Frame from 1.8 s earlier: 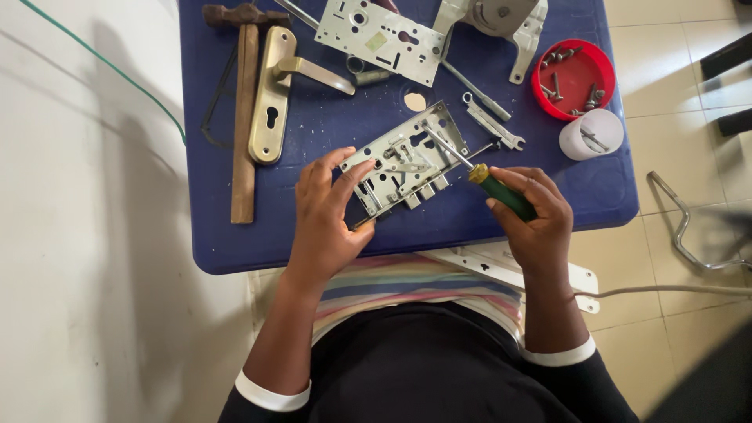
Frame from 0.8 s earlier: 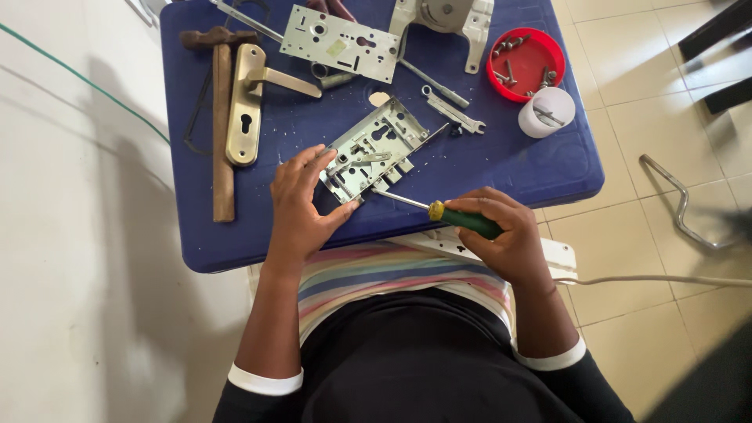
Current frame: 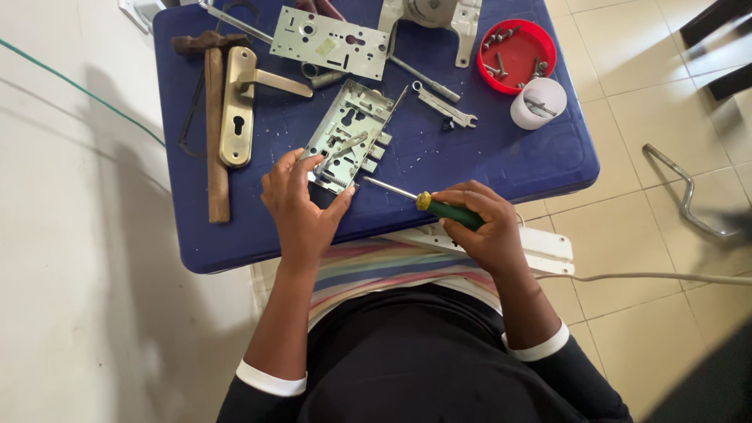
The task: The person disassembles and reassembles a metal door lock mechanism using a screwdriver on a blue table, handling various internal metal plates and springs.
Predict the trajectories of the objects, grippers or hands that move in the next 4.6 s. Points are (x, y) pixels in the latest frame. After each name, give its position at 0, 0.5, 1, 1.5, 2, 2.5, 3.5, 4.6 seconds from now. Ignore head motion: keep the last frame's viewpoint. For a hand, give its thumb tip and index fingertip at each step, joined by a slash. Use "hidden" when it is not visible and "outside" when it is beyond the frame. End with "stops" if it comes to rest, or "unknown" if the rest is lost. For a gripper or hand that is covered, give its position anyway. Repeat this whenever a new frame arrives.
green and yellow screwdriver: (429, 203) (423, 198) (422, 199) (419, 196) (419, 191) (417, 196) (418, 191) (420, 188)
left hand: (352, 190)/(319, 158) (350, 185)/(312, 156) (346, 185)/(308, 156) (346, 186)/(308, 157) (342, 183)/(303, 157) stops
right hand: (446, 221)/(437, 195) (438, 217)/(433, 191) (435, 217)/(429, 192) (418, 207)/(428, 187) (419, 200)/(431, 183) (429, 204)/(427, 188) (420, 206)/(427, 173) (436, 195)/(435, 185)

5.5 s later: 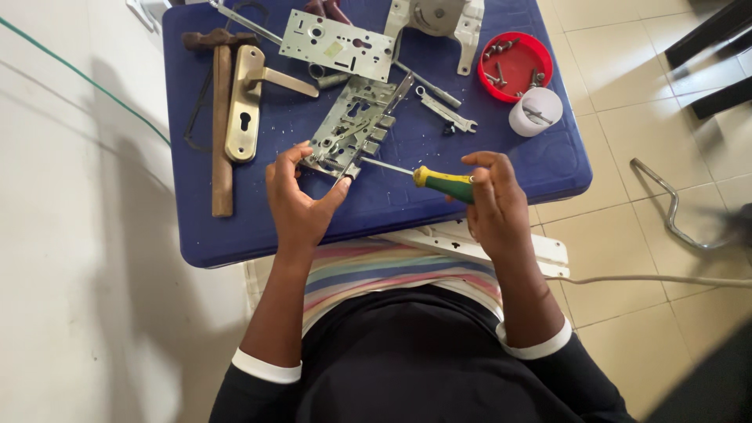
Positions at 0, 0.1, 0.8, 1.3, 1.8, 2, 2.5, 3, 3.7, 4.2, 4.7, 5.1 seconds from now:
right hand: (478, 171)/(466, 164) (466, 177)/(468, 162) (468, 176)/(463, 156) (450, 196)/(455, 166) (437, 198)/(459, 156) (472, 170)/(458, 157) (442, 198)/(455, 163) (453, 187)/(452, 160) (444, 181)/(439, 174) (469, 172)/(462, 172) (456, 193)/(469, 162) (452, 202)/(459, 166)

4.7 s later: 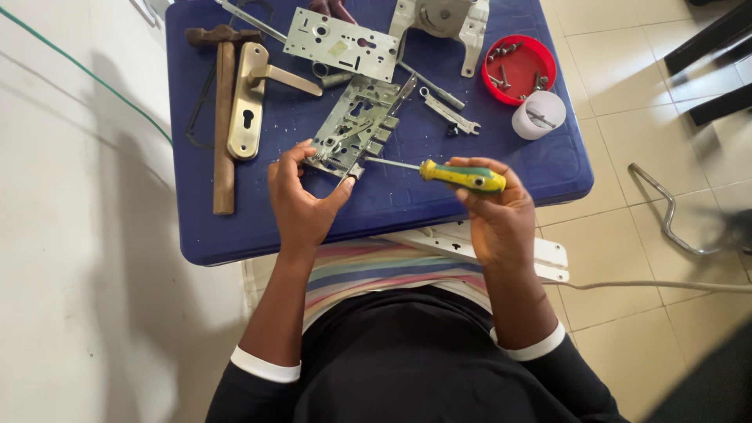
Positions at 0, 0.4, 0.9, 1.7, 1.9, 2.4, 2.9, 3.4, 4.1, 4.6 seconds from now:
green and yellow screwdriver: (436, 172) (433, 176) (443, 174) (383, 165) (383, 164) (495, 128) (563, 96) (581, 95) (453, 152) (441, 183)
narrow metal lock faceplate: (380, 129) (380, 130) (381, 130) (385, 125) (386, 123) (389, 134) (389, 134) (394, 133) (387, 136) (386, 134)
left hand: (349, 181)/(312, 151) (350, 182)/(313, 152) (351, 183)/(314, 152) (354, 183)/(313, 151) (354, 182)/(314, 151) (359, 186)/(321, 150) (360, 185)/(326, 149) stops
right hand: (460, 193)/(474, 161) (456, 202)/(464, 165) (479, 189)/(473, 171) (368, 165)/(372, 152) (370, 170)/(375, 152) (474, 133)/(497, 127) (539, 111)/(561, 107) (549, 103)/(572, 97) (451, 138)/(457, 137) (457, 200)/(461, 175)

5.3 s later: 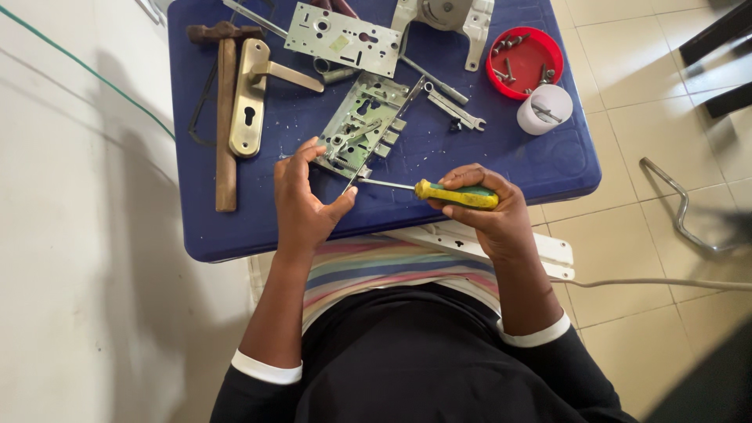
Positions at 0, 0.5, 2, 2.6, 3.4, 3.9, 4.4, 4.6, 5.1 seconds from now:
right hand: (442, 211)/(450, 189) (452, 206)/(448, 179) (446, 210)/(448, 194) (438, 230)/(437, 201) (433, 215)/(441, 195) (433, 206)/(436, 199) (433, 218)/(441, 203) (451, 202)/(447, 188) (440, 221)/(447, 197)

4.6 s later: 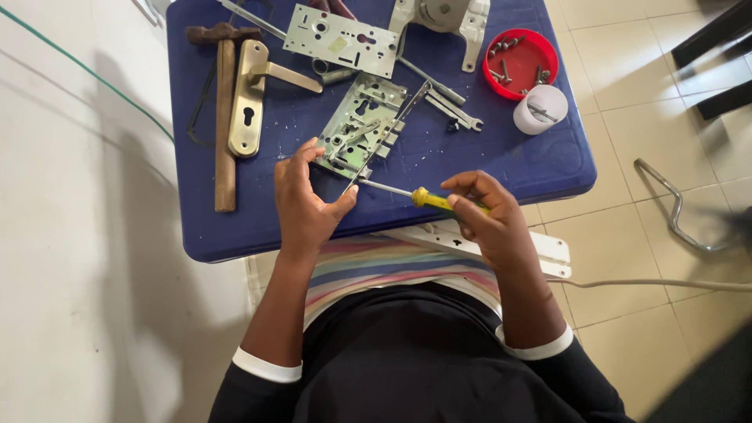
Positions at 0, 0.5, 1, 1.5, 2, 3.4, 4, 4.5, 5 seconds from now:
green and yellow screwdriver: (425, 197) (424, 196) (425, 195) (425, 193) (426, 199) (436, 187) (429, 189) (431, 186) (446, 176)
right hand: (449, 199)/(445, 186) (438, 218)/(445, 194) (440, 213)/(451, 182) (456, 192)/(452, 175) (451, 192)/(441, 180) (449, 205)/(461, 187) (461, 180)/(454, 167) (458, 212)/(456, 189) (476, 198)/(485, 172)

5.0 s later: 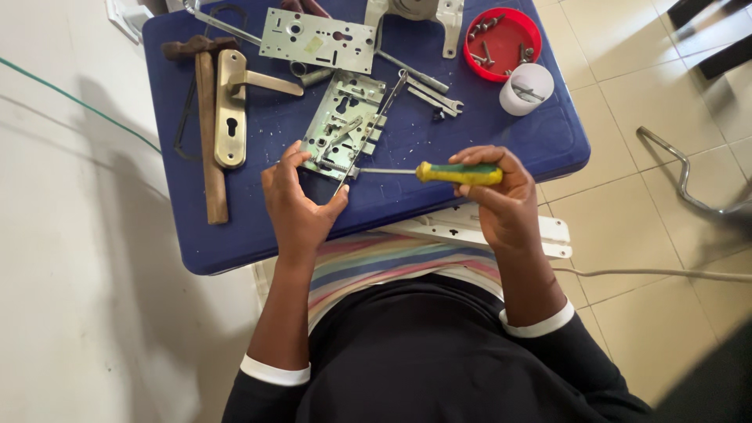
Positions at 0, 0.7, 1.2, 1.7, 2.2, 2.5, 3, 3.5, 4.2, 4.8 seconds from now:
green and yellow screwdriver: (431, 172) (437, 134) stops
narrow metal lock faceplate: (371, 132) (371, 134) (368, 133) (366, 136) (366, 135) (367, 138) (358, 146) (346, 157) stops
small metal screw: hidden hidden (352, 181) (351, 182) (516, 88) (507, 79) hidden hidden hidden hidden
left hand: (345, 190)/(305, 154) (345, 189)/(307, 153) (342, 187)/(306, 152) (342, 190)/(306, 153) (339, 188)/(307, 154) (339, 190)/(309, 157) (333, 191)/(308, 160) (320, 193)/(297, 155) (303, 176)/(296, 141) (302, 180)/(297, 176)
right hand: (464, 191)/(471, 164) (460, 151)/(461, 130) (362, 188)/(368, 175) (355, 186)/(361, 181) (512, 92)/(518, 91) (508, 87)/(512, 81) (394, 103)/(383, 89) (392, 118)/(386, 109) (402, 131)/(400, 123) (403, 131)/(401, 123)

